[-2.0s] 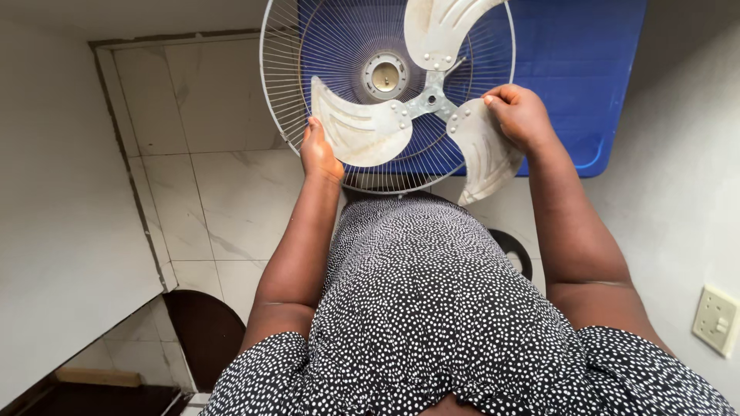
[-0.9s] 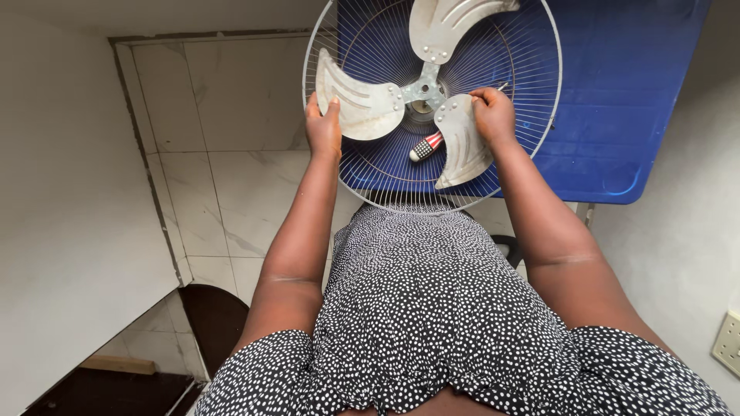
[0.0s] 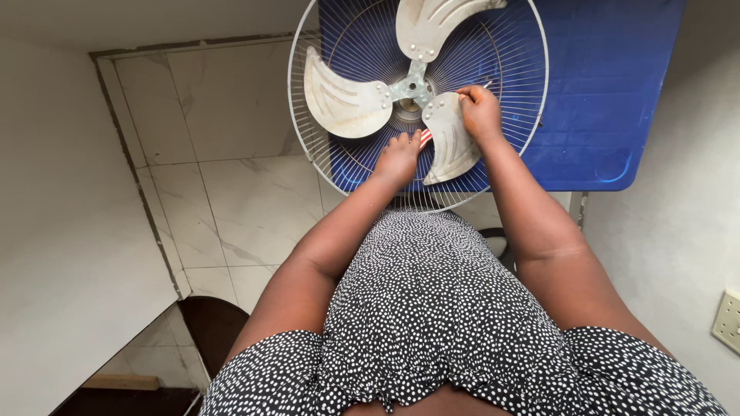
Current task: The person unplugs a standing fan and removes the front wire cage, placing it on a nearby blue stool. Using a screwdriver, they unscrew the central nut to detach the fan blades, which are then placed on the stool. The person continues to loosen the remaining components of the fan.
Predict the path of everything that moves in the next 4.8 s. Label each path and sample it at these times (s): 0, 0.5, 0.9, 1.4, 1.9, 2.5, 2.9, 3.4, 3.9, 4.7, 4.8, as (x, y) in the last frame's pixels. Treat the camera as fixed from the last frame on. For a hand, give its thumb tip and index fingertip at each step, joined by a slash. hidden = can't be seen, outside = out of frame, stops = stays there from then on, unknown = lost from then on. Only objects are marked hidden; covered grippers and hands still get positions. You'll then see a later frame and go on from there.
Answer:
three-blade metal fan propeller: (412, 87) (421, 85) (422, 88) (414, 91) (431, 21) stops
screwdriver with stars-and-stripes handle: (428, 134) (418, 152) (376, 175) (397, 137) (436, 123) (477, 108) (483, 102) (510, 110) (595, 247) outside outside
left hand: (409, 156)/(417, 129) (395, 183)/(391, 170) (346, 192)/(348, 176) (369, 177)/(376, 154) (436, 176)/(425, 142) (464, 177)/(456, 143) (460, 176)/(452, 142) (476, 164)/(472, 129) (551, 229)/(549, 214) (574, 401)/(561, 393) (577, 412)/(563, 402)
right hand: (461, 96)/(459, 92) (469, 95)/(466, 91) (469, 97)/(467, 93) (456, 106)/(459, 92) (435, 142)/(431, 130) (465, 120)/(477, 114) (462, 117)/(482, 110) (482, 122)/(492, 117) (537, 242)/(544, 223) (541, 396)/(540, 382) (542, 401)/(546, 389)

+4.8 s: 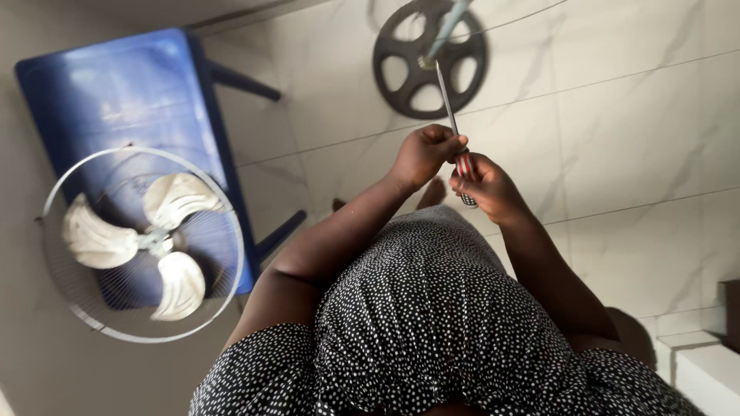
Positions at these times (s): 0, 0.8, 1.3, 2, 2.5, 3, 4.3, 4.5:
screwdriver with stars-and-stripes handle: (456, 134) (519, 34) (521, 5) outside outside stops
left hand: (465, 139)/(459, 149) (521, 26)/(514, 38) outside/(515, 2) outside outside outside outside outside
right hand: (453, 178)/(450, 163) (527, 63)/(513, 63) (523, 43)/(520, 28) (559, 31)/(542, 32) (552, 29)/(537, 40) (536, 39)/(524, 35) stops

